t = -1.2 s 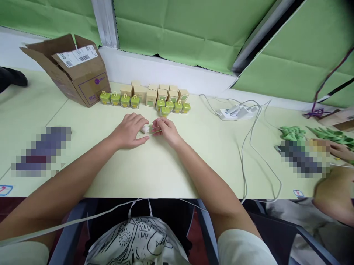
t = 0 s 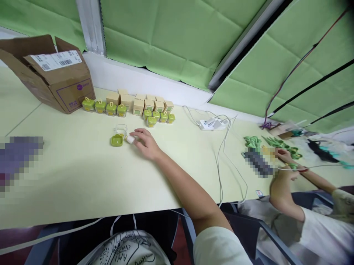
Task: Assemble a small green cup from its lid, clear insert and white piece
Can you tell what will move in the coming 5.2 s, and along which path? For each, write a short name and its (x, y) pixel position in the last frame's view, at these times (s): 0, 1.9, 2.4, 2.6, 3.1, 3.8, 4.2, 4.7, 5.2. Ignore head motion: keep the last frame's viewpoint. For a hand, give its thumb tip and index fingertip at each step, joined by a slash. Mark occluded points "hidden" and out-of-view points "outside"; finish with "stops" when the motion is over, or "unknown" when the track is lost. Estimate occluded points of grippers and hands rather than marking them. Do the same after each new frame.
small white piece: (130, 138) (130, 142) (126, 140) (127, 141) (127, 146) stops
right hand: (136, 141)/(131, 134) (129, 141)/(127, 139) (131, 138)/(130, 137) (134, 137)/(134, 137) (141, 137)/(139, 134) (141, 135)/(137, 135) (143, 134)/(139, 133) (155, 128)/(153, 127) (155, 128)/(153, 127)

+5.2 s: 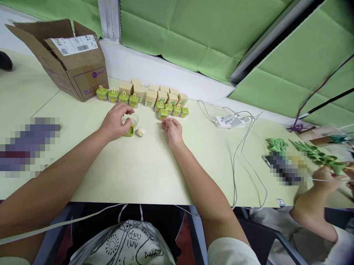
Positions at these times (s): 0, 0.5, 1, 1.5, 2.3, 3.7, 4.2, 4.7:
green cup lid: (128, 131) (128, 130) (117, 126) (114, 110) (118, 110) (125, 116) stops
left hand: (128, 121)/(133, 114) (125, 128)/(131, 112) (113, 125)/(114, 121) (113, 110)/(117, 105) (117, 108)/(121, 105) (123, 113)/(128, 110) stops
right hand: (166, 121)/(165, 120) (166, 120)/(165, 120) (166, 121)/(164, 120) (165, 120)/(163, 121) (161, 122)/(157, 122) (141, 132)/(137, 132) (139, 133)/(138, 133) (147, 128)/(143, 129)

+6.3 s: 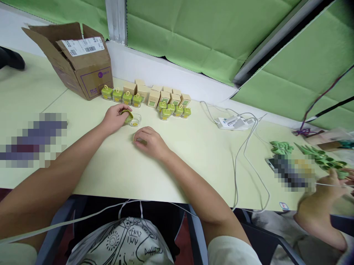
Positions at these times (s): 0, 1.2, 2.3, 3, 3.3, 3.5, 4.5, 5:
green cup lid: (128, 117) (128, 116) (132, 117) (139, 127) (141, 130) (143, 131) stops
left hand: (128, 114)/(132, 112) (129, 113)/(132, 111) (136, 119)/(140, 116) (144, 116)/(146, 125) (146, 121)/(149, 128) (148, 121)/(153, 128) (144, 117)/(152, 123) (147, 119)/(155, 126)
right hand: (136, 141)/(134, 142) (148, 128)/(147, 127) (148, 127)/(145, 122) (144, 131)/(140, 128) (143, 131)/(139, 130) (144, 130)/(141, 132) (146, 129)/(143, 127) (145, 129)/(151, 129)

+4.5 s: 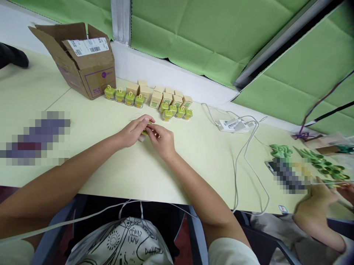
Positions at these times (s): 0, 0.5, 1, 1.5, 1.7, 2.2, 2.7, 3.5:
left hand: (148, 118)/(154, 124) (151, 120)/(158, 127) (150, 121)/(157, 122) (152, 128)/(155, 122) (150, 131)/(154, 123) (148, 131)/(153, 124) (149, 131)/(154, 124) (147, 135)/(157, 119)
right hand: (149, 129)/(145, 128) (148, 129)/(153, 130) (147, 130)/(146, 127) (152, 126)/(154, 128) stops

